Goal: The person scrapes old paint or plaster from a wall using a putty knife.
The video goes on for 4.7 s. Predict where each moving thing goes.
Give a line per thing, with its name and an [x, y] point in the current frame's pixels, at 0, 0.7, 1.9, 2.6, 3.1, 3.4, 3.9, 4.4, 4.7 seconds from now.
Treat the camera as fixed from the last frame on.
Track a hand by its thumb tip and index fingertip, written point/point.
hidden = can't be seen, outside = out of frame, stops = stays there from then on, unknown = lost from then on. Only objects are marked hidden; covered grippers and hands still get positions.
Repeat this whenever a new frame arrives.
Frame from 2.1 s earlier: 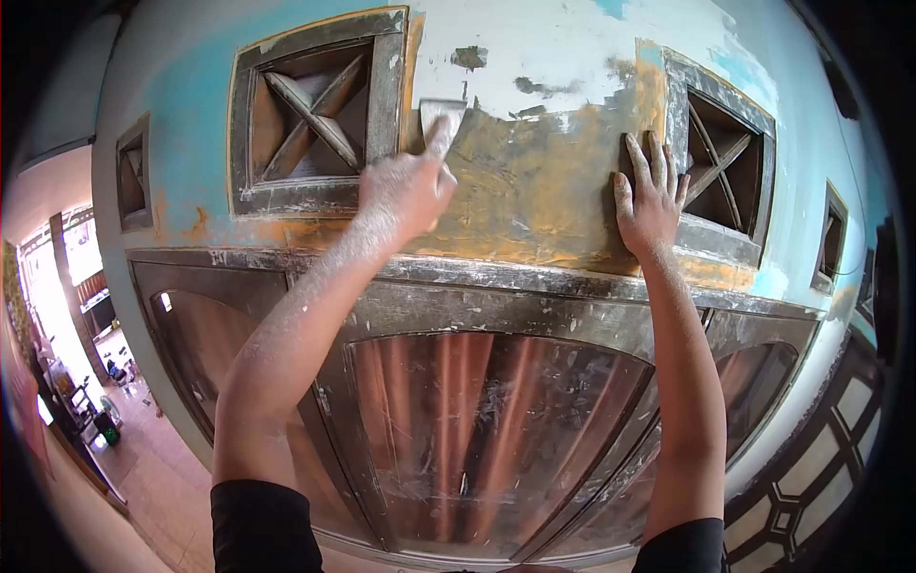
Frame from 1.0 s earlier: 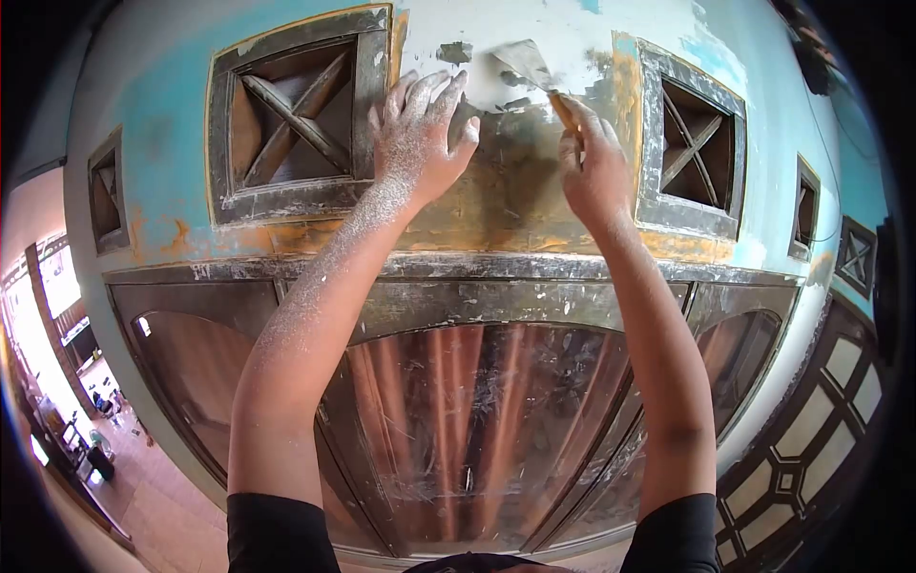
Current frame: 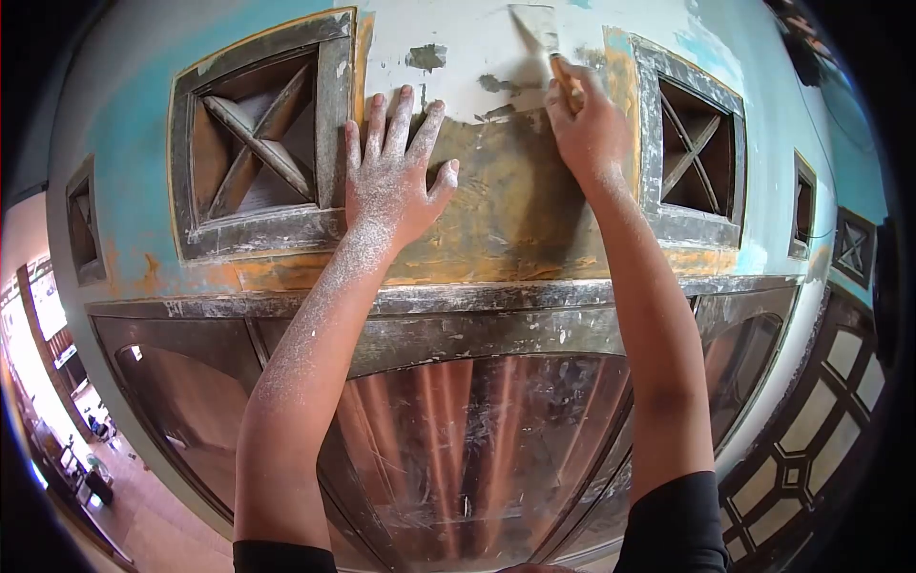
putty knife with yellow handle: [552, 54] [557, 89] [522, 82] [519, 80] [527, 101] [521, 79] [530, 103] [535, 95] [527, 42]
right hand: [544, 89]/[558, 70] [546, 114]/[559, 95] [523, 118]/[532, 96] [521, 123]/[530, 99] [527, 136]/[538, 112] [520, 116]/[530, 91] [528, 141]/[536, 119] [540, 136]/[544, 109] [519, 58]/[533, 37]

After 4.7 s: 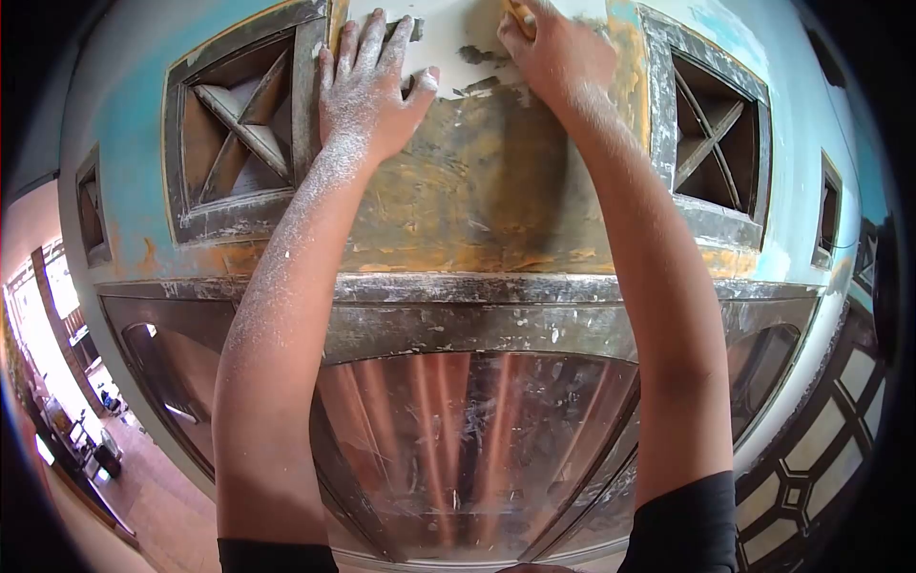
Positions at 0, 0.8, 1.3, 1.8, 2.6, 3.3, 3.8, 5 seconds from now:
putty knife with yellow handle: [515, 10] outside outside outside outside stops
right hand: [505, 27]/[523, 5] [492, 1]/outside outside outside [493, 0]/outside [493, 14]/outside [493, 6]/outside [497, 2]/outside

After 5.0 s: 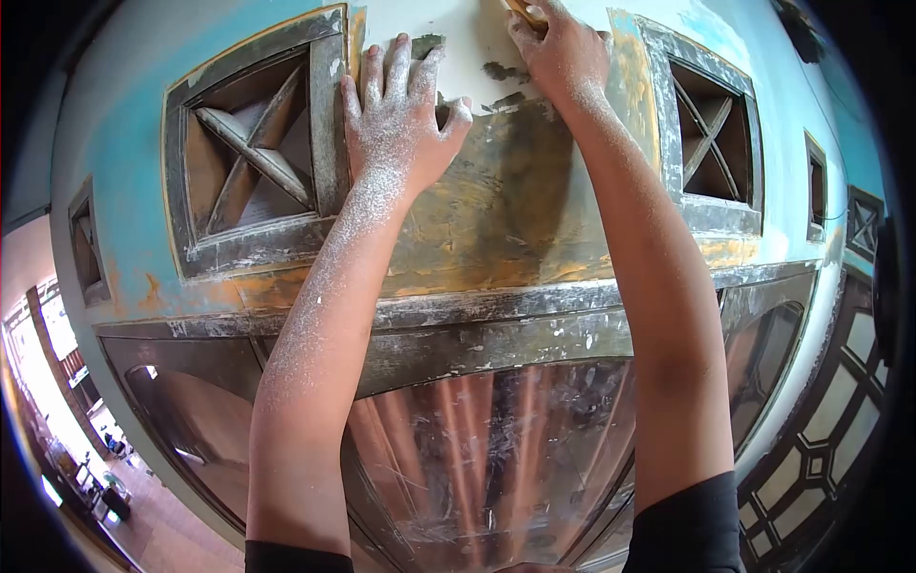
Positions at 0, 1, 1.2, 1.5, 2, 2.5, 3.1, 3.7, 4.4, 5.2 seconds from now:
putty knife with yellow handle: [518, 9] [522, 15] [517, 12] [521, 10] [515, 24] [575, 189] [544, 204] [561, 223] [492, 292] [322, 203]
right hand: [515, 19]/[535, 4] [514, 24]/[528, 7] [514, 24]/[529, 9] [516, 20]/[527, 3] [517, 62]/[531, 40] [578, 241]/[592, 210] [544, 262]/[555, 219] [556, 282]/[573, 243] [502, 348]/[513, 295] [590, 155]/[607, 114]

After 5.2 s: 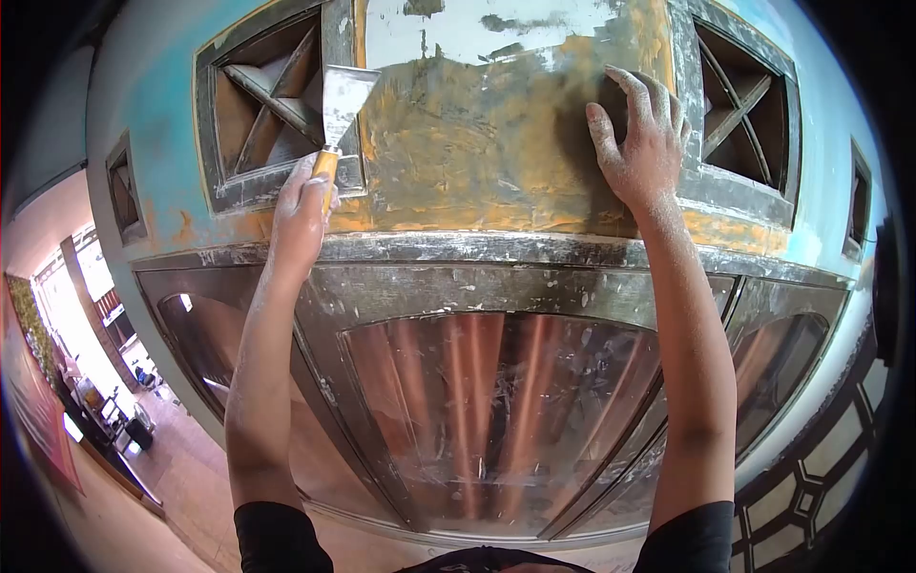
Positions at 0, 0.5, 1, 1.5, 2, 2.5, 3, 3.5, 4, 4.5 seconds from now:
putty knife with yellow handle: [331, 146] [382, 147] [376, 80] outside hidden hidden hidden hidden outside [404, 133]
left hand: [324, 175]/[333, 161] [369, 206]/[362, 147] [384, 130]/[369, 82] [385, 36]/[362, 14] outside outside outside outside outside [401, 199]/[394, 127]
right hand: [592, 108]/[611, 67] [592, 110]/[609, 67] [595, 109]/[611, 71] [593, 118]/[604, 75] [586, 57]/[596, 17] [593, 84]/[598, 39] [599, 89]/[608, 45] [597, 95]/[605, 50] [602, 101]/[611, 60] [604, 103]/[610, 61]

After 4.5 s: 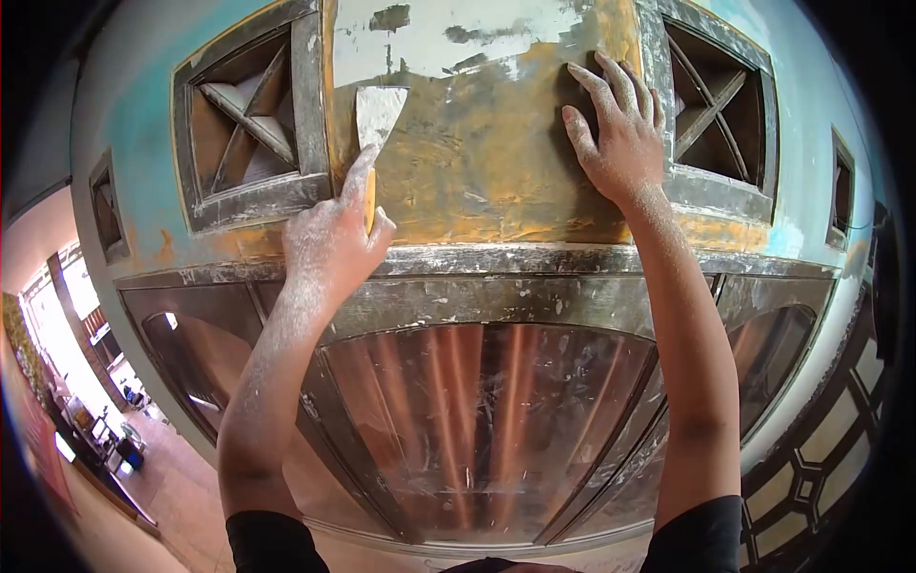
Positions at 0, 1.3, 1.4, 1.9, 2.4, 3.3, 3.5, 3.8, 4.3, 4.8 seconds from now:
putty knife with yellow handle: [371, 149] [439, 106] [419, 91] [413, 138] [533, 164] [589, 40] [580, 7] [543, 33] [528, 40] [488, 12]
left hand: [370, 216]/[361, 144] [450, 174]/[430, 107] [428, 156]/[408, 87] [431, 205]/[403, 134] [526, 237]/[505, 153] [424, 147]/[434, 91] stops

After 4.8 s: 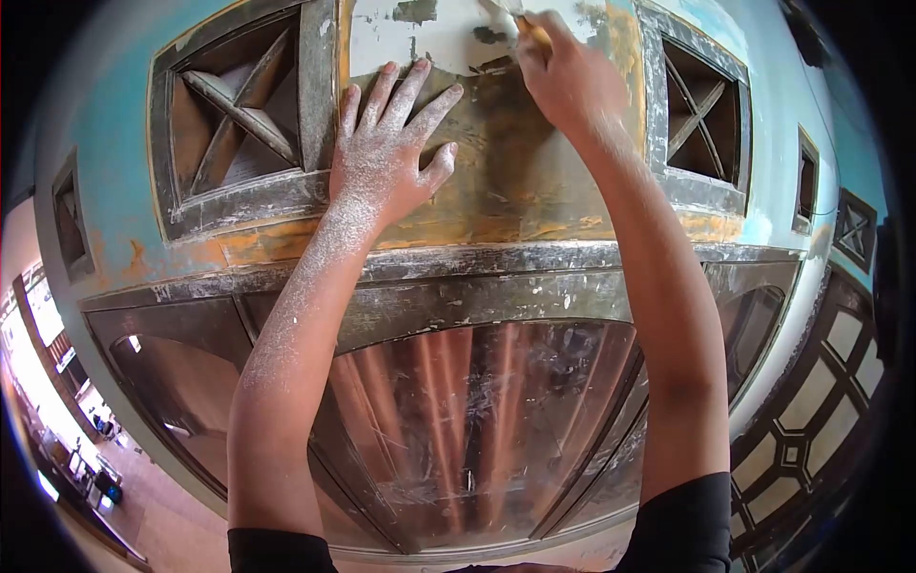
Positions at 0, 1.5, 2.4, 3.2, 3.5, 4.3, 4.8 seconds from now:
putty knife with yellow handle: [518, 17] [577, 19] [535, 51] [579, 152] [606, 134] [603, 148] [679, 69]
right hand: [522, 42]/[533, 27] [578, 41]/[588, 25] [543, 81]/[550, 59] [582, 186]/[591, 153] [601, 167]/[618, 138] [605, 182]/[623, 158] [677, 100]/[679, 68]

